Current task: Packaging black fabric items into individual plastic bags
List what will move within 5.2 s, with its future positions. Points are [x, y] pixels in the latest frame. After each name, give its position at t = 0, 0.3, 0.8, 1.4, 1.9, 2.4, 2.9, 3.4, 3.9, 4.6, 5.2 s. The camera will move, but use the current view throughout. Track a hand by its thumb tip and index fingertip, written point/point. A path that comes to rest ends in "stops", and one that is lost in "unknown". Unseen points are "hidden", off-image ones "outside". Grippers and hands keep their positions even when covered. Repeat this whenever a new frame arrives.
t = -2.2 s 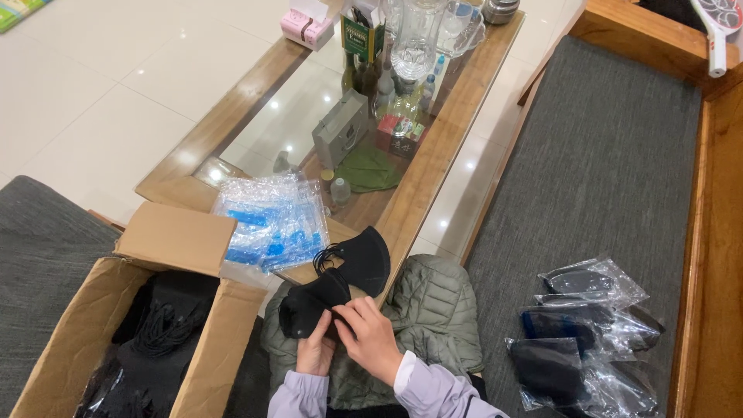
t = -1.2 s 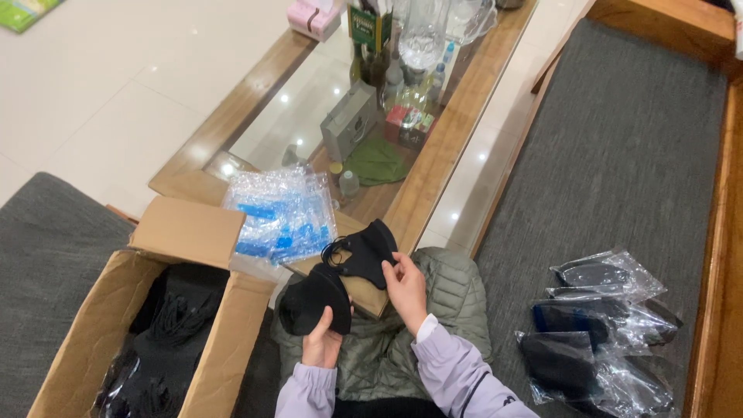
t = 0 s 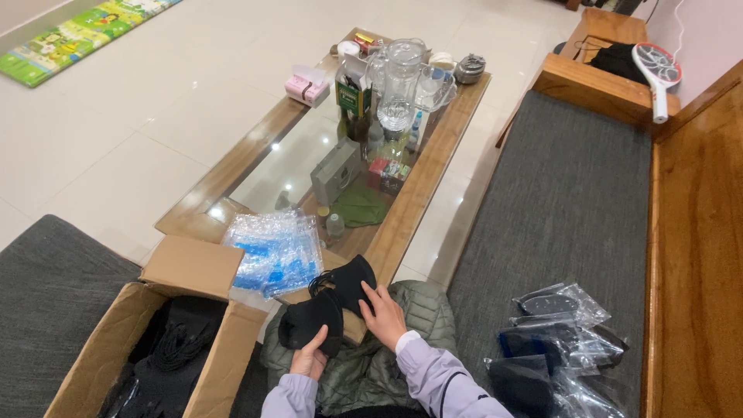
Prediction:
stack of black fabric masks: [310, 325] [310, 324] [311, 322] [315, 327] [320, 327] [319, 324] [324, 334] [322, 330] [323, 327] [307, 338] [295, 333]
black fabric mask: hidden hidden hidden hidden hidden hidden hidden hidden [319, 313] [316, 308] [347, 283]
left hand: [326, 327]/[320, 316] [326, 328]/[322, 315] [328, 325]/[323, 313] [332, 325]/[328, 319] [334, 326]/[335, 319] [340, 315]/[322, 312] [351, 332]/[331, 324] [341, 331]/[332, 322] [341, 328]/[330, 315] [331, 332]/[316, 324] [308, 338]/[289, 324]
right hand: [360, 301]/[362, 281] [359, 303]/[361, 280] [362, 302]/[362, 280] [365, 307]/[364, 283] [367, 306]/[368, 284] [372, 293]/[363, 285] [348, 308]/[346, 298] [347, 303]/[344, 285] [347, 305]/[348, 298] [348, 320]/[346, 314] [367, 294]/[372, 273]

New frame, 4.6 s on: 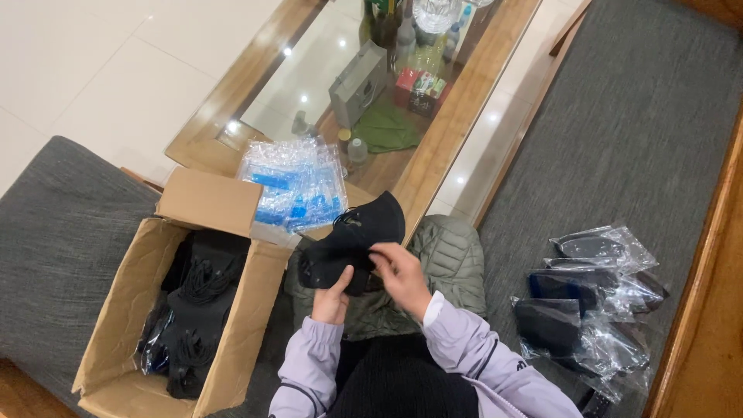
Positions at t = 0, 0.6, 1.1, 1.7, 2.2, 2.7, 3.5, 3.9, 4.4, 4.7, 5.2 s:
stack of black fabric masks: [330, 267] [318, 262] [319, 261] [324, 259] [329, 259] [329, 258] [343, 260] [343, 262] [326, 261] [321, 269] [309, 266]
black fabric mask: [340, 248] [374, 220] [371, 218] [371, 218] [371, 218] [371, 218] [371, 218] [371, 218] [371, 218] [371, 218] hidden
black fabric mask: hidden hidden hidden hidden hidden hidden hidden [339, 265] [327, 256] [329, 249] [369, 223]
left hand: [354, 263]/[339, 253] [331, 268]/[311, 252] [332, 264]/[317, 249] [337, 260]/[329, 250] [339, 261]/[333, 249] [342, 262]/[327, 245] [359, 266]/[346, 251] [360, 266]/[346, 254] [348, 262]/[340, 247] [345, 268]/[333, 254] [327, 271]/[308, 259]
right hand: [373, 254]/[370, 248] [391, 225]/[397, 202] [388, 227]/[390, 205] [387, 226]/[387, 205] [385, 228]/[387, 205] [386, 227]/[389, 205] [364, 234]/[360, 222] [358, 243]/[363, 244] [357, 264]/[358, 259] [374, 253]/[364, 250] [395, 233]/[397, 227]

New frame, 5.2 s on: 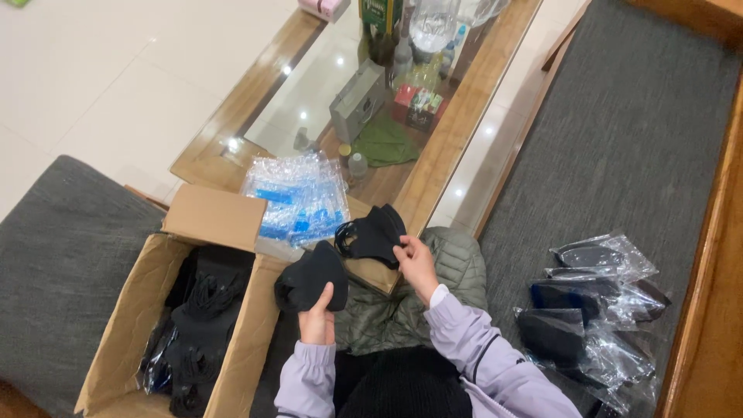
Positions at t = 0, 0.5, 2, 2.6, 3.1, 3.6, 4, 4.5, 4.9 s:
stack of black fabric masks: [311, 281] [323, 275] [328, 273] [343, 278] [347, 276] [348, 278] [340, 277] [330, 279] [332, 279]
left hand: [329, 286]/[310, 274] [340, 281]/[327, 273] [340, 274]/[328, 261] [356, 283]/[339, 265] [361, 280]/[345, 266] [365, 282]/[347, 266] [356, 280]/[341, 267] stops
right hand: [396, 247]/[398, 240] [391, 251]/[394, 228] [387, 252]/[390, 229] [374, 248]/[372, 233] [371, 255]/[368, 240] [372, 254]/[372, 253] [363, 268]/[364, 243] [360, 275]/[373, 282] [363, 269]/[366, 267]

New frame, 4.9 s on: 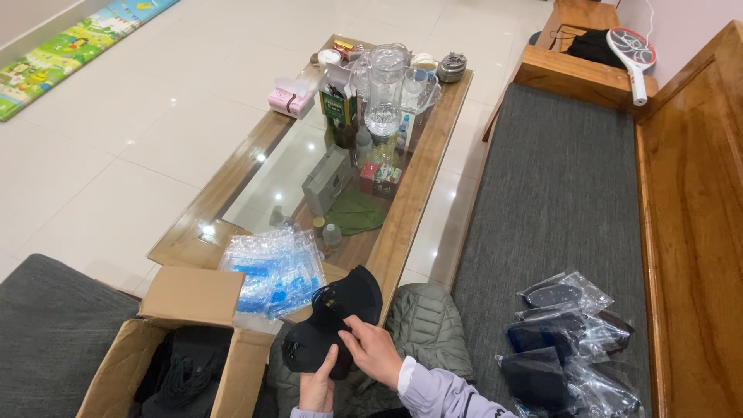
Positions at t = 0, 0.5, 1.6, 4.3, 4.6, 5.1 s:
stack of black fabric masks: [312, 349] [305, 350] [291, 348] [306, 346] [321, 349] [323, 350]
black fabric mask: [318, 336] [312, 334] [348, 291] [354, 291] stops
left hand: [334, 343]/[316, 333] [327, 347]/[312, 331] [305, 345]/[291, 350] [318, 349]/[305, 340] [333, 344]/[314, 332] [339, 348]/[317, 331]
right hand: [342, 333]/[345, 332] [338, 335]/[347, 336] [360, 301]/[365, 306] [383, 373]/[354, 375] [349, 325]/[346, 298] [348, 322]/[344, 308]

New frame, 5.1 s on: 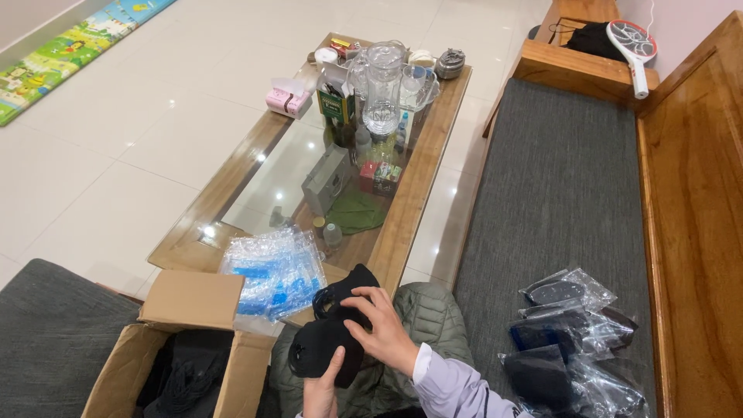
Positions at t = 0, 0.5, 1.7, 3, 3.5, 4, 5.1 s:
stack of black fabric masks: [324, 349] [305, 350] [278, 354] [307, 341] [307, 341] [310, 340] [324, 344]
black fabric mask: [326, 343] [314, 333] [345, 295] [351, 287] stops
left hand: [340, 348]/[318, 331] [321, 342]/[305, 330] [296, 357]/[271, 344] [317, 343]/[294, 327] [314, 339]/[298, 338] [318, 341]/[313, 337] [336, 343]/[315, 332]
right hand: [348, 321]/[343, 307] [337, 351]/[342, 346] [371, 303]/[371, 300] [363, 310]/[365, 289] [363, 310]/[365, 289] [364, 310]/[365, 288] [346, 313]/[340, 297]

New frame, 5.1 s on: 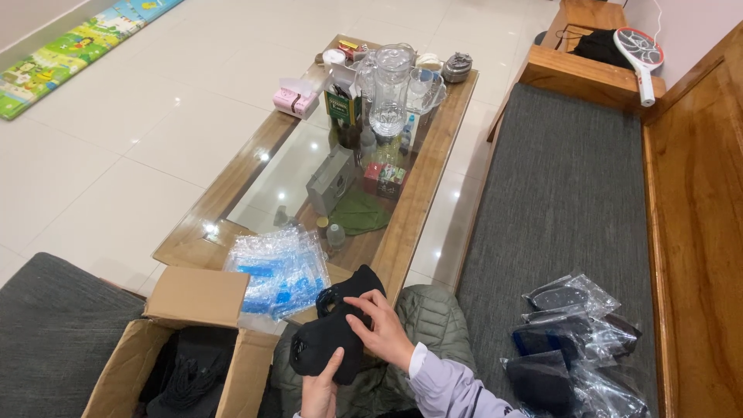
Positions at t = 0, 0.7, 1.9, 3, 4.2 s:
stack of black fabric masks: [326, 347] [329, 348] [309, 347] [291, 352] [306, 347]
black fabric mask: hidden [331, 341] [321, 329] [353, 298] [353, 294]
left hand: [339, 346]/[317, 335] [346, 354]/[324, 334] [335, 349]/[319, 332] [306, 357]/[282, 345] [324, 351]/[312, 349]
right hand: [349, 316]/[343, 300] [351, 318]/[349, 309] [350, 335]/[354, 334] [377, 300]/[378, 293] [368, 310]/[372, 287]

